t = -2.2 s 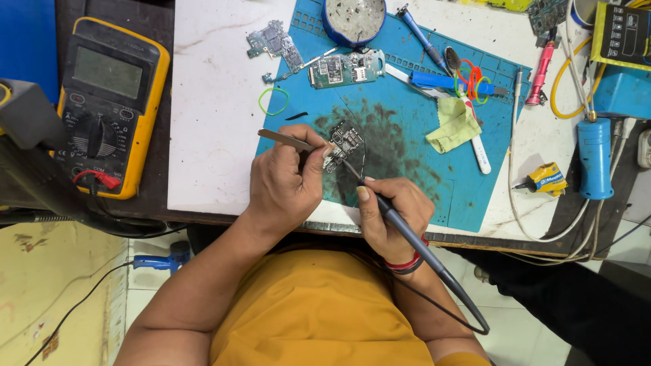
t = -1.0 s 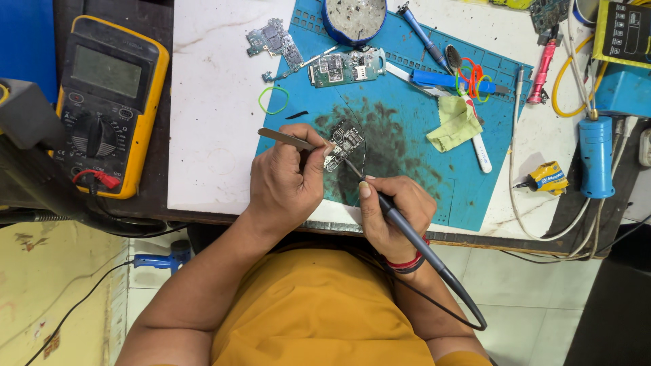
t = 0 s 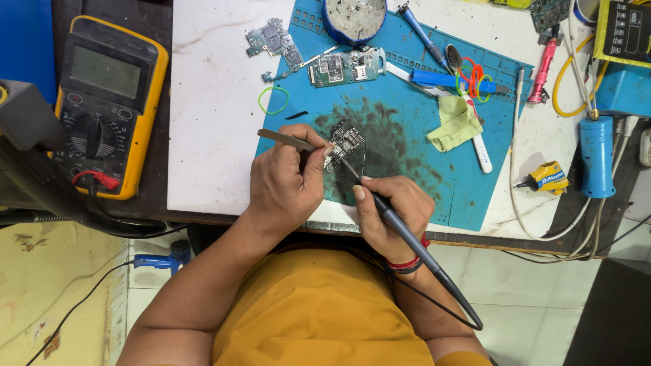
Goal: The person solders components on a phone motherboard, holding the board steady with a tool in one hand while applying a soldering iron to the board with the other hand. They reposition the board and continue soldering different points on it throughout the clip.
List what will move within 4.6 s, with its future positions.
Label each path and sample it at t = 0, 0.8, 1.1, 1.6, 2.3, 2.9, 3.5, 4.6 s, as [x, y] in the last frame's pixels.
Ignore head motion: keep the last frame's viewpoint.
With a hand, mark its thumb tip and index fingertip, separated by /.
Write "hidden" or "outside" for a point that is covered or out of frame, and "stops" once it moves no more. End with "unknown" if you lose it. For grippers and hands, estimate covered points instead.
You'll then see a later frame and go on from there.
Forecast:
blue-grey soldering iron: [397, 222] [401, 222] [361, 194] [371, 195] [388, 219] stops
metal tweezers: [290, 140] [277, 142] [258, 180] [257, 149] [274, 141] stops
left hand: [327, 146]/[316, 141] [318, 145]/[307, 139] [292, 172]/[282, 159] [301, 148]/[289, 137] [312, 144]/[302, 141] stops
right hand: [357, 185]/[368, 185] [370, 177]/[373, 168] [359, 178]/[343, 140] [353, 167]/[372, 137] [353, 184]/[359, 180] stops

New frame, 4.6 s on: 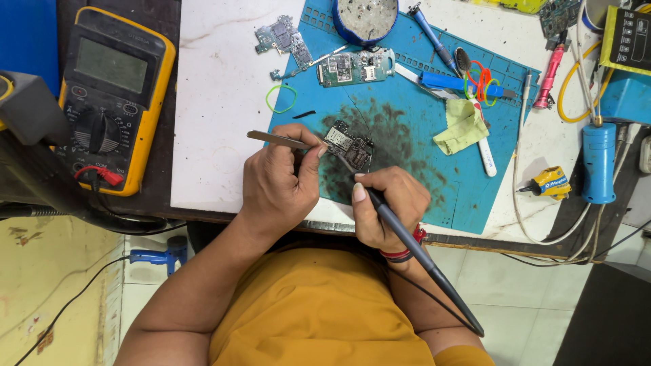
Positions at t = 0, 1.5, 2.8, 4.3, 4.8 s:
blue-grey soldering iron: [394, 222] [386, 233] [382, 235] [385, 226] [393, 226]
right hand: [359, 183]/[364, 180] [360, 193]/[370, 190] [356, 195]/[366, 196] [363, 190]/[373, 186] [362, 185]/[369, 187]

